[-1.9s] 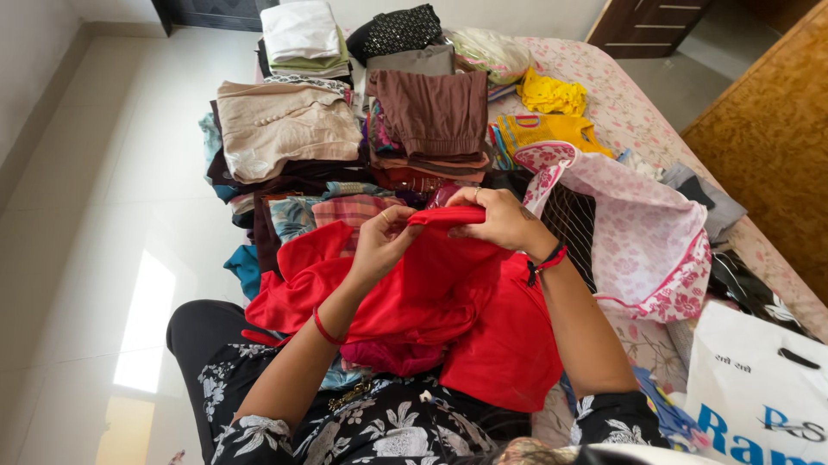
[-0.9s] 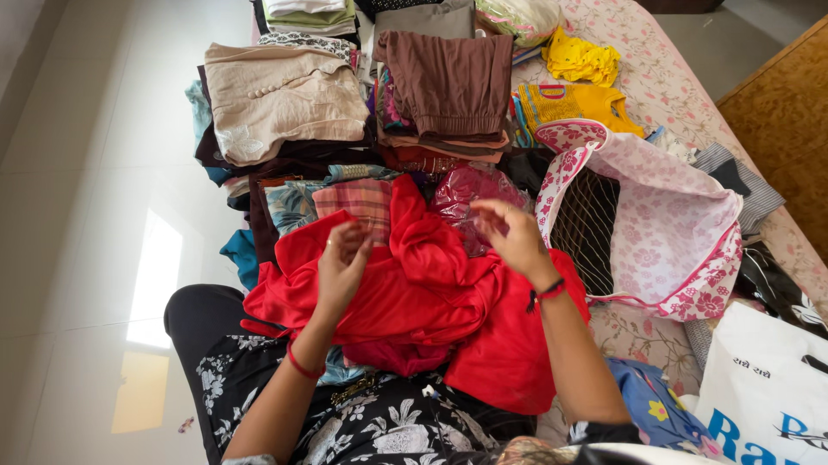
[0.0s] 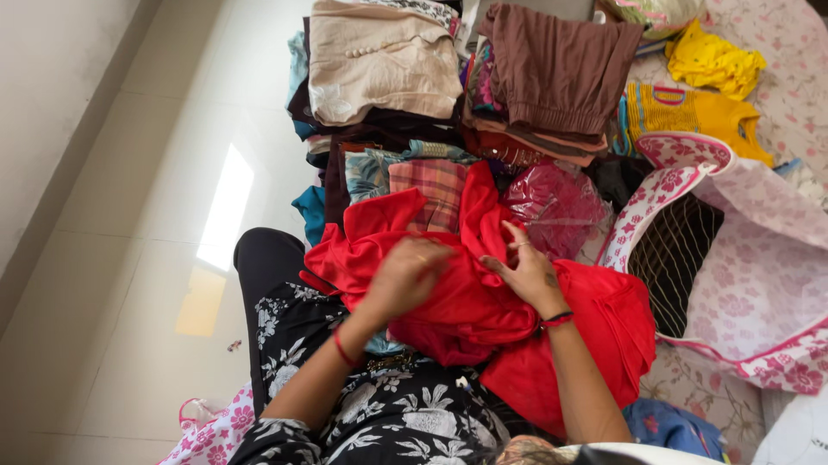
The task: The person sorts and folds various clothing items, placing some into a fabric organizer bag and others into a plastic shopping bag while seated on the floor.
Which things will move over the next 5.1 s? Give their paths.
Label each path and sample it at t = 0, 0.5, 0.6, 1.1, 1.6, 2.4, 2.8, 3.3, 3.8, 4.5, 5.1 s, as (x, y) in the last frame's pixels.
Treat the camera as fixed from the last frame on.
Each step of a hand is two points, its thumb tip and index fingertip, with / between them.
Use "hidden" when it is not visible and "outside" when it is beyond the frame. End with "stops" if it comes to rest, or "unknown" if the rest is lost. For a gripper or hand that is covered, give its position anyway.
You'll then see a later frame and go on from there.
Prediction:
long red garment: (433, 278) (477, 261) (455, 261) (433, 255) (439, 261) (469, 263) (441, 283) (441, 258) (423, 290) (417, 288) (433, 283)
left hand: (438, 268)/(451, 254) (324, 246)/(318, 232) (329, 244)/(318, 228) (324, 289)/(313, 293) (401, 375)/(399, 351) (361, 235)/(369, 229) (382, 196)/(380, 201) (406, 197)/(403, 209) (385, 215)/(398, 218) (405, 217)/(404, 207) (440, 206)/(429, 197)
right hand: (486, 261)/(509, 224) (608, 209)/(634, 195) (562, 212)/(588, 193) (396, 296)/(390, 285) (418, 292)/(416, 274) (481, 306)/(473, 287) (492, 253)/(486, 254) (491, 185)/(477, 195) (405, 221)/(407, 213) (433, 236)/(428, 212) (458, 277)/(465, 254)

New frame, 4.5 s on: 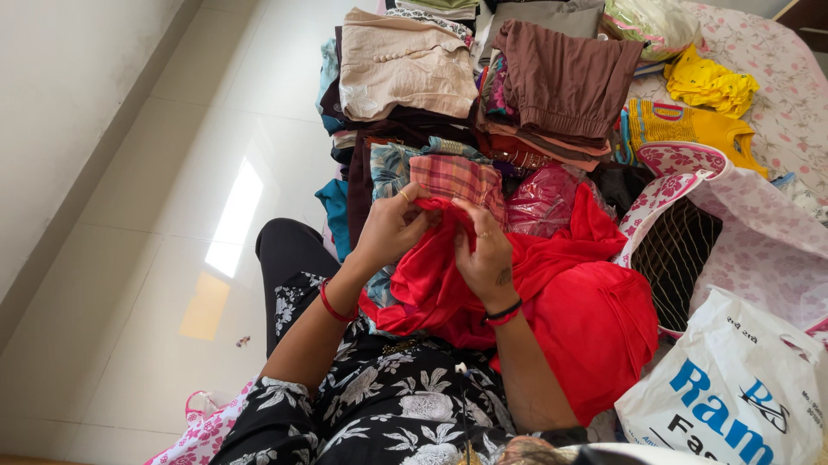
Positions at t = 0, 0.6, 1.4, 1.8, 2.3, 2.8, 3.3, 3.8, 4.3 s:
long red garment: (440, 278) (456, 273) (461, 259) (456, 254) (457, 261) (444, 248) (403, 239) (370, 245) (338, 250)
left hand: (429, 212)/(429, 202) (465, 200)/(455, 191) (441, 186)/(430, 177) (317, 202)/(339, 200) (345, 254)/(341, 222) (345, 238)/(350, 175) (257, 256)/(252, 179) (181, 275)/(171, 201) (132, 272)/(111, 197)
right hand: (455, 230)/(453, 206) (477, 271)/(485, 248) (472, 268)/(491, 275) (402, 284)/(384, 259) (376, 306)/(382, 285) (422, 320)/(448, 321) (471, 325)/(462, 300) (522, 213)/(520, 199) (448, 247)/(448, 234)

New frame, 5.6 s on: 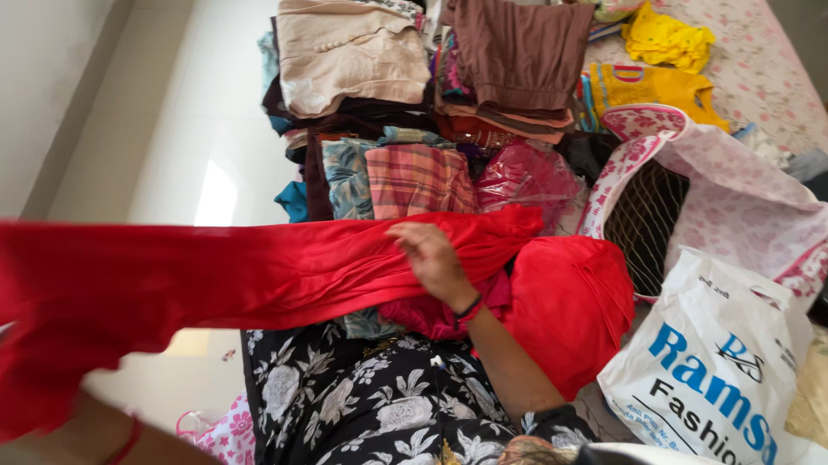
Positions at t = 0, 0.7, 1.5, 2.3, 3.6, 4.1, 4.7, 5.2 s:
long red garment: (246, 275) (422, 253) (428, 252) (412, 267) (600, 215) (471, 294) (449, 293) (504, 284)
left hand: (36, 321)/outside (359, 240)/(362, 219) (336, 280)/(338, 280) (322, 296)/(309, 253) (802, 94)/(742, 3) (489, 278)/(472, 210) (414, 322)/(395, 263) (423, 334)/(413, 295)
right hand: (398, 242)/(392, 231) (517, 239)/(500, 235) (557, 240)/(574, 213) (531, 259)/(522, 240) (522, 256)/(493, 239) (504, 310)/(480, 286) (525, 353)/(496, 327) (567, 281)/(561, 268)

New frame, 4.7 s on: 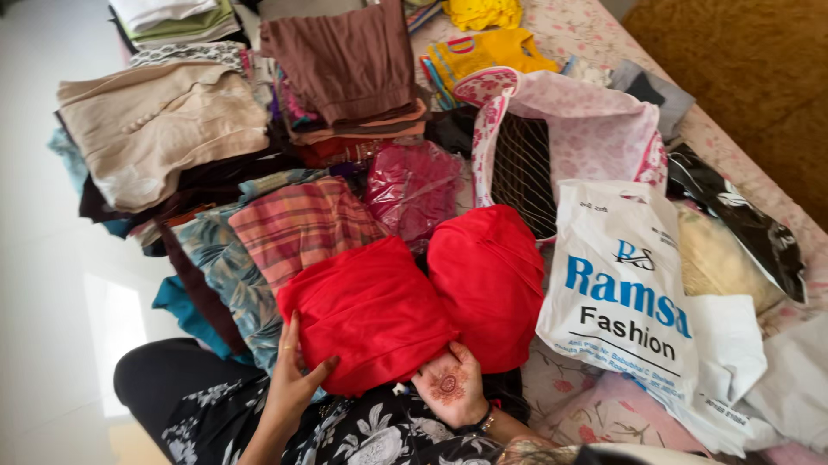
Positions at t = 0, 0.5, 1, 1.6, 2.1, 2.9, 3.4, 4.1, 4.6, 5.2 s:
long red garment: (366, 314) (413, 283) (476, 284) (472, 291) (472, 285) (522, 209) (588, 140) (567, 169) stops
pink floral fabric organizer bag: (569, 142) (569, 142) (569, 142) (569, 142) (569, 142) (569, 142) (569, 142) (596, 121) (612, 102) (601, 112)
white Ramsa Fashion plastic bag: (621, 287) (621, 287) (621, 287) (652, 307) (634, 288) stops
left hand: (337, 361)/(299, 311) (352, 368)/(333, 331) (430, 305)/(415, 279) (442, 310)/(422, 298) (445, 312)/(424, 296) (473, 241)/(495, 246) (571, 157)/(567, 145) (577, 207)/(559, 211) (593, 248)/(603, 240) (587, 257)/(585, 254)
right hand: (453, 339)/(419, 327) (461, 258)/(454, 248) (528, 255)/(520, 249) (563, 284)/(562, 276) (504, 297)/(520, 279) (581, 182)/(560, 180) (632, 143)/(621, 147) (626, 203)/(645, 199) (664, 200)/(673, 177) (653, 194)/(660, 195)

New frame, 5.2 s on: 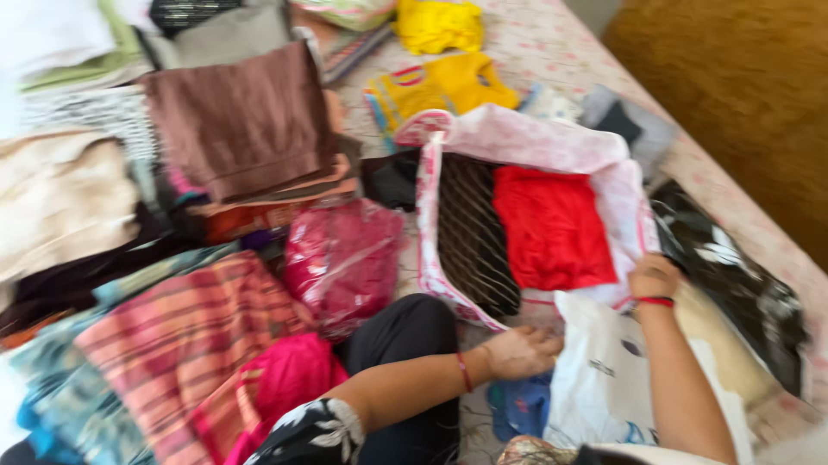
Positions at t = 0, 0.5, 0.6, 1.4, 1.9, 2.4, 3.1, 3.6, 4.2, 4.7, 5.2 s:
pink floral fabric organizer bag: (533, 217) (520, 225) (519, 228) outside stops
pink garment in clear plastic: (343, 262) (343, 262) (343, 262) (341, 272) (335, 267) outside outside outside stops
pink and orange plaid garment: (194, 349) (194, 349) (194, 349) (194, 349) (194, 349) (194, 349) (194, 349) (200, 366) (216, 380) (197, 386) (198, 390)
magenta blouse: (278, 387) (278, 387) (278, 387) (278, 387) (278, 387) (278, 387) (270, 438) outside outside outside outside
left hand: (543, 366)/(541, 359) (528, 352)/(542, 336) (526, 357)/(542, 343) (301, 274)/(266, 263) (313, 293)/(299, 261) outside outside outside/(80, 460) outside outside (134, 438)/(119, 379)
right hand: (632, 264)/(641, 264) (634, 256)/(648, 257) (650, 251)/(661, 253) (504, 253)/(521, 237) (344, 346)/(347, 319) (208, 403)/(215, 376) (220, 424)/(224, 400) (210, 460)/(231, 403) outside/(193, 456) (225, 450)/(244, 434) (159, 442)/(145, 398)

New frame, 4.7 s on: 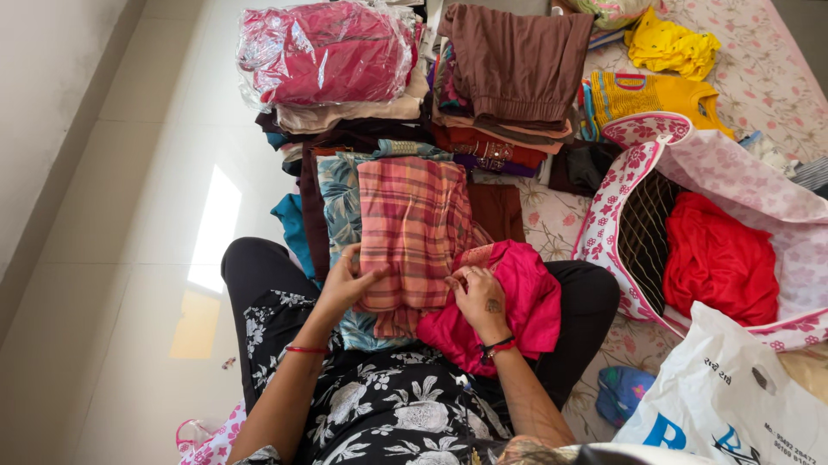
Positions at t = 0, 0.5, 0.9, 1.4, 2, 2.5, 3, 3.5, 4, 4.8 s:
pink and orange plaid garment: (411, 235) (434, 233) (445, 199) (491, 151) (426, 133) (361, 247) (376, 240) (419, 225) (398, 241) (398, 241)
magenta blouse: (498, 310) (498, 310) (498, 310) (498, 310) (498, 310) (498, 310) (498, 310) (490, 323) (526, 311) (353, 292)
left hand: (379, 268)/(370, 248) (446, 224)/(431, 187) (389, 240)/(376, 219) (413, 241)/(390, 224) (336, 222)/(338, 220) (277, 236)/(320, 229) (348, 253)/(332, 213) (374, 241)/(355, 197) (369, 271)/(357, 246) (269, 325)/(308, 304)
right hand: (447, 280)/(459, 278) (457, 236)/(460, 204) (507, 124)/(503, 118) (549, 21)/(550, 15) outside (368, 342)/(370, 320) (468, 301)/(485, 290) (487, 323)/(518, 308) (564, 282)/(563, 260) (438, 298)/(439, 288)

